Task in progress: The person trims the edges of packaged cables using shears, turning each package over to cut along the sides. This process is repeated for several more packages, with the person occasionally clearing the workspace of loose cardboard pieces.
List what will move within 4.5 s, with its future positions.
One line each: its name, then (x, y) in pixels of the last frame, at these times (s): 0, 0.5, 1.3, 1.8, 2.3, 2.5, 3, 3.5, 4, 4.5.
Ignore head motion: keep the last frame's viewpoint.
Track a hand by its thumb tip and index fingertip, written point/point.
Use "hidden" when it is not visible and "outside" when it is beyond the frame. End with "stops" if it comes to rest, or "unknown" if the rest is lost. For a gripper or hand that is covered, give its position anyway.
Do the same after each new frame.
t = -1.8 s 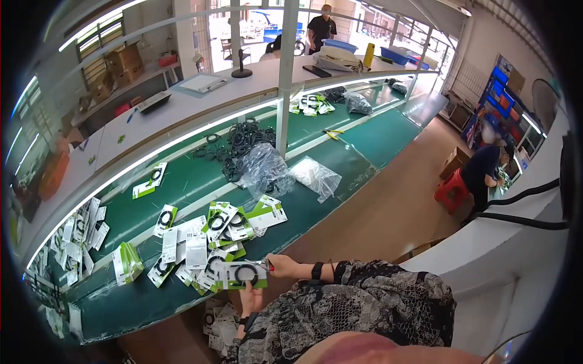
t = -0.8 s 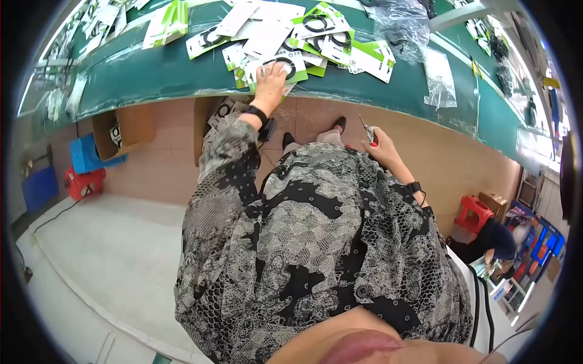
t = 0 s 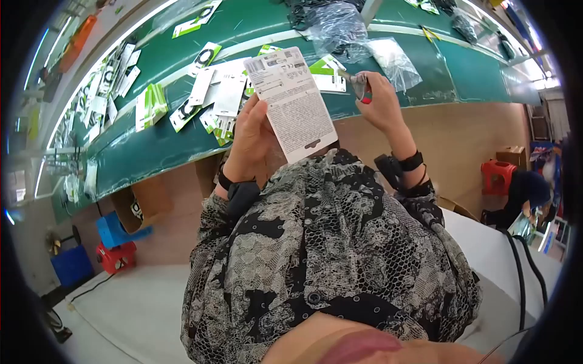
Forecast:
red-handled shears: (361, 86) (391, 103) (407, 142) (415, 145) (410, 152) (412, 159) (399, 154) (356, 180) (342, 153) (317, 138)
green and white cable package: (291, 105) (355, 91) (394, 120) (399, 139) (400, 134) (404, 131) (393, 137) (337, 128) (297, 141) (292, 140)
left hand: (263, 101)/(274, 86) (332, 86)/(340, 70) (375, 135)/(378, 115) (382, 144)/(385, 130) (388, 137)/(390, 126) (392, 133)/(394, 123) (379, 130)/(384, 126) (329, 141)/(330, 125) (292, 149)/(289, 131) (290, 151)/(285, 130)
right hand: (359, 96)/(358, 79) (397, 114)/(400, 93) (403, 145)/(411, 142) (412, 147)/(423, 140) (411, 156)/(419, 148) (414, 162)/(424, 153) (402, 164)/(408, 153) (338, 162)/(337, 152) (332, 162)/(336, 155) (322, 144)/(330, 135)

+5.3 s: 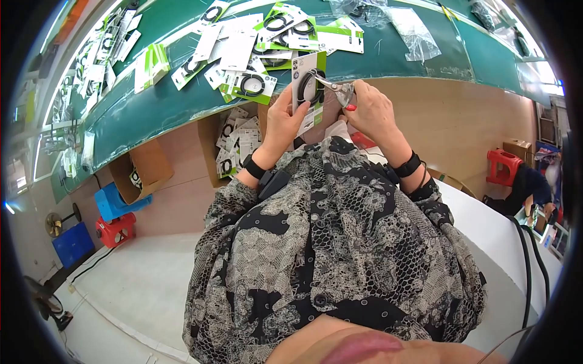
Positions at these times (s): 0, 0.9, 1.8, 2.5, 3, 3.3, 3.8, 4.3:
red-handled shears: (343, 93) (342, 91) (339, 76) (325, 72) (326, 116) (335, 125) (346, 100) (319, 112)
green and white cable package: (309, 89) (308, 81) (312, 86) (265, 95) hidden hidden hidden hidden
green and white cable package: (251, 85) (251, 85) (251, 85) (251, 85) (251, 85) (256, 81) (241, 98) (234, 104)
left hand: (308, 103)/(301, 80) (305, 99)/(301, 76) (303, 102)/(306, 81) (260, 112)/(258, 96) (242, 110)/(233, 111) (251, 87)/(235, 101) (245, 102)/(237, 103) (233, 94)/(242, 76)
right hand: (347, 106)/(357, 93) (345, 101)/(355, 91) (325, 80)/(332, 72) (308, 82)/(311, 77) (321, 127)/(322, 126) (334, 139)/(329, 132) (340, 111)/(335, 107) (327, 128)/(324, 102)

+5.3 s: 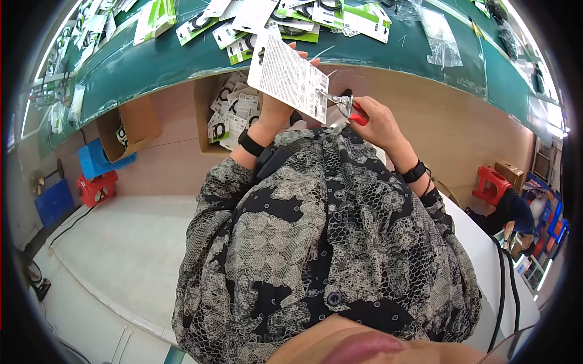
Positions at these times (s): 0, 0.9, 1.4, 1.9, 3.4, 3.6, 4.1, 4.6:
red-handled shears: (347, 106) (339, 101) (335, 118) (331, 122) (341, 106) (351, 93) (311, 88) (324, 83)
green and white cable package: (288, 77) (307, 87) (288, 93) (295, 92) (294, 83) (291, 83) (286, 93) (247, 107)
left hand: (309, 78)/(296, 45) (316, 89)/(309, 63) (278, 81)/(287, 68) (292, 84)/(290, 70) (291, 87)/(286, 77) (288, 85)/(285, 75) (284, 96)/(281, 86) (241, 108)/(240, 102)
right hand: (352, 120)/(354, 99) (341, 114)/(344, 97) (337, 133)/(339, 110) (334, 134)/(335, 119) (350, 115)/(354, 99) (342, 108)/(348, 94) (309, 98)/(313, 84) (323, 98)/(327, 87)

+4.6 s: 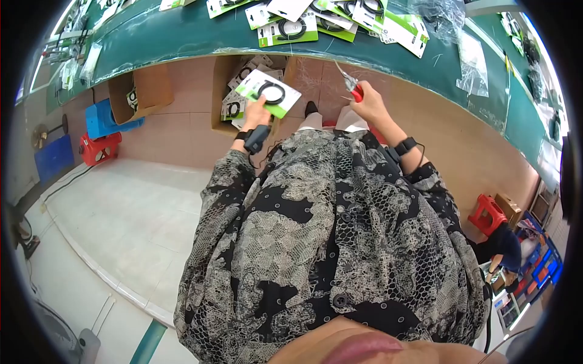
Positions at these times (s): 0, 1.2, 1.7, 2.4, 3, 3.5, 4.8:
red-handled shears: (353, 86) (383, 90) (381, 94) (370, 120) (366, 115) (360, 120) (369, 87)
green and white cable package: (269, 93) (260, 100) stops
green and white cable package: (289, 30) (349, 72) (365, 87) (341, 95) (345, 98) (341, 99) (337, 77)
left hand: (262, 93)/(262, 87) (331, 65)/(336, 61) (352, 89)/(352, 82) (333, 94)/(334, 90) (334, 97)/(337, 91) (334, 93)/(334, 93) (333, 82)/(334, 66)
right hand: (350, 100)/(355, 90) (380, 104)/(395, 84) (375, 107)/(389, 91) (366, 131)/(374, 121) (363, 126)/(371, 118) (360, 131)/(366, 117) (363, 100)/(376, 82)

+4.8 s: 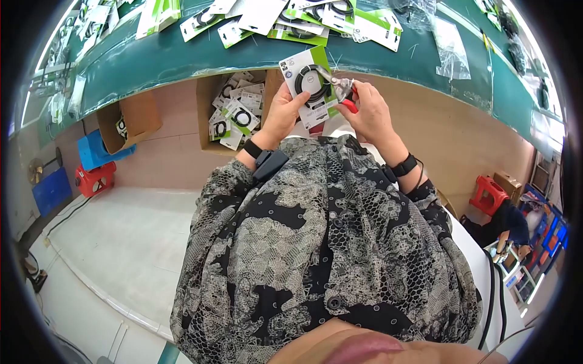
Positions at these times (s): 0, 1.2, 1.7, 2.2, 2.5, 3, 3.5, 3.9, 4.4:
red-handled shears: (344, 91) (316, 68) (345, 99) (394, 123) (396, 120) (381, 112) (339, 96) (342, 106) (351, 119)
green and white cable package: (262, 15) (262, 15) (262, 15) (262, 15) (269, 8) (264, 14) (286, 80) (302, 94) (321, 106)
left hand: (308, 91)/(307, 75) (301, 97)/(304, 80) (248, 99)/(241, 88) (297, 12)/outside (277, 9)/outside (261, 20)/(253, 18) (274, 77)/(280, 69) (296, 97)/(293, 80) (318, 112)/(313, 96)
right hand: (340, 104)/(351, 84) (306, 77)/(316, 69) (339, 108)/(343, 104) (384, 127)/(386, 125) (386, 124)/(388, 122) (371, 120)/(374, 114) (340, 110)/(348, 89) (345, 119)/(352, 102) (352, 131)/(357, 120)

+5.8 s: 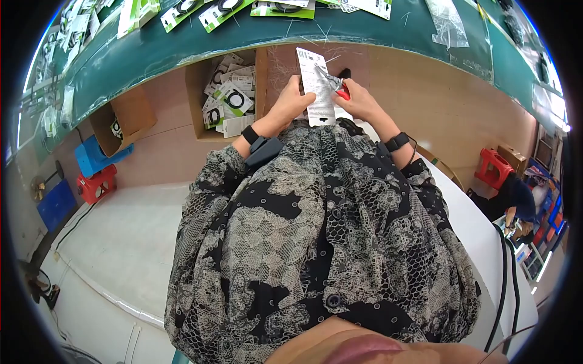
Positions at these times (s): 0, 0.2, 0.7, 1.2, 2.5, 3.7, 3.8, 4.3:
red-handled shears: (335, 85) (336, 86) (338, 80) (321, 73) (309, 30) (351, 81) (360, 83) (345, 52)
green and white cable package: (317, 87) (317, 89) (257, 74) (262, 65) (278, 60) hidden hidden hidden
green and white cable package: (224, 10) (224, 10) (224, 10) (224, 10) (224, 10) (224, 10) (229, 5) (265, 26)
left hand: (313, 94)/(308, 83) (314, 96)/(309, 82) (262, 58)/(284, 51) (275, 48)/(300, 47) (272, 38)/(293, 59) (229, 30)/(219, 17) (232, 19)/(226, 7) (247, 28)/(257, 22)
right hand: (333, 96)/(343, 88) (334, 97)/(344, 89) (336, 96)/(339, 79) (326, 88)/(331, 62) (295, 45)/(298, 30) (347, 91)/(350, 86) (353, 93)/(356, 88) (341, 64)/(347, 48)

